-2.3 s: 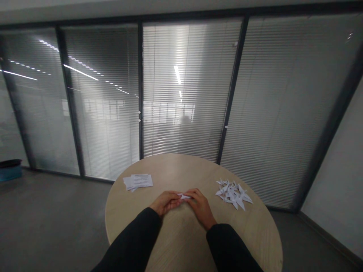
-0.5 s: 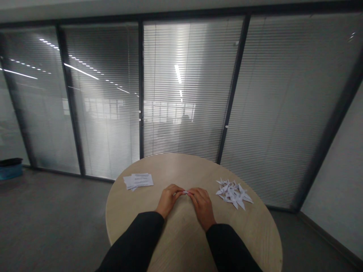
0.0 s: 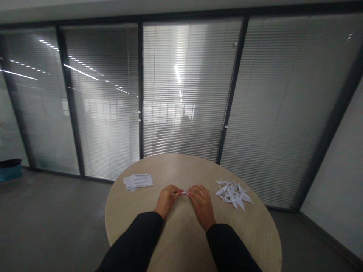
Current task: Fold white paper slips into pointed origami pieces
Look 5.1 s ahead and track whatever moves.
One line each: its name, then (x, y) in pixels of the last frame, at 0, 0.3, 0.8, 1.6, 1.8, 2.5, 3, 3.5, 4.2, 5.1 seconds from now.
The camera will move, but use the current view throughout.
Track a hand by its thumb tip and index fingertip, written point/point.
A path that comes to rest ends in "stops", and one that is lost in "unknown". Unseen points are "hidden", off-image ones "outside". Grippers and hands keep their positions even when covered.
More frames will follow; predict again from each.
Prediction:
left hand: (184, 192)/(184, 192) (184, 193)/(185, 194) (183, 193)/(184, 195) (185, 193)/(186, 195) (184, 191)/(184, 192) (182, 190)/(183, 193) (186, 195)/(182, 185) (186, 193)/(183, 192) stops
right hand: (189, 194)/(186, 192) (189, 194)/(185, 194) (188, 195)/(185, 195) (189, 193)/(186, 195) (190, 192)/(188, 194) (191, 191)/(190, 196) (190, 192)/(188, 195) (186, 197)/(186, 201) (183, 204)/(182, 199) (180, 202)/(179, 202)

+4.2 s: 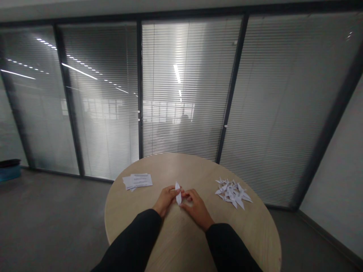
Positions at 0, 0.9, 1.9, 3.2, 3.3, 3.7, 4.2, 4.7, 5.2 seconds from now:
folded white paper piece: (178, 194) (179, 196) (183, 200) (184, 201) (184, 200) (185, 196) (185, 197) (185, 194) (184, 192)
left hand: (183, 190)/(182, 189) (183, 193)/(183, 191) (188, 199)/(189, 198) (190, 202)/(189, 203) (190, 203)/(189, 203) (189, 200)/(188, 203) (189, 198)/(190, 203) (189, 194)/(188, 200) (188, 192)/(188, 199)
right hand: (183, 203)/(181, 198) (180, 201)/(178, 202) (189, 194)/(185, 187) (190, 195)/(187, 194) (191, 194)/(188, 193) (188, 194)/(187, 193) (189, 193)/(187, 194) (188, 195)/(184, 195) (187, 196)/(182, 193)

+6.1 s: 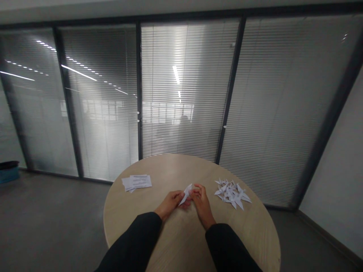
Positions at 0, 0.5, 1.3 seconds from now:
left hand: (186, 194)/(190, 198) (187, 193)/(189, 200) (186, 198)/(189, 190)
right hand: (191, 191)/(195, 186) (188, 193)/(188, 196) (187, 193)/(186, 197)

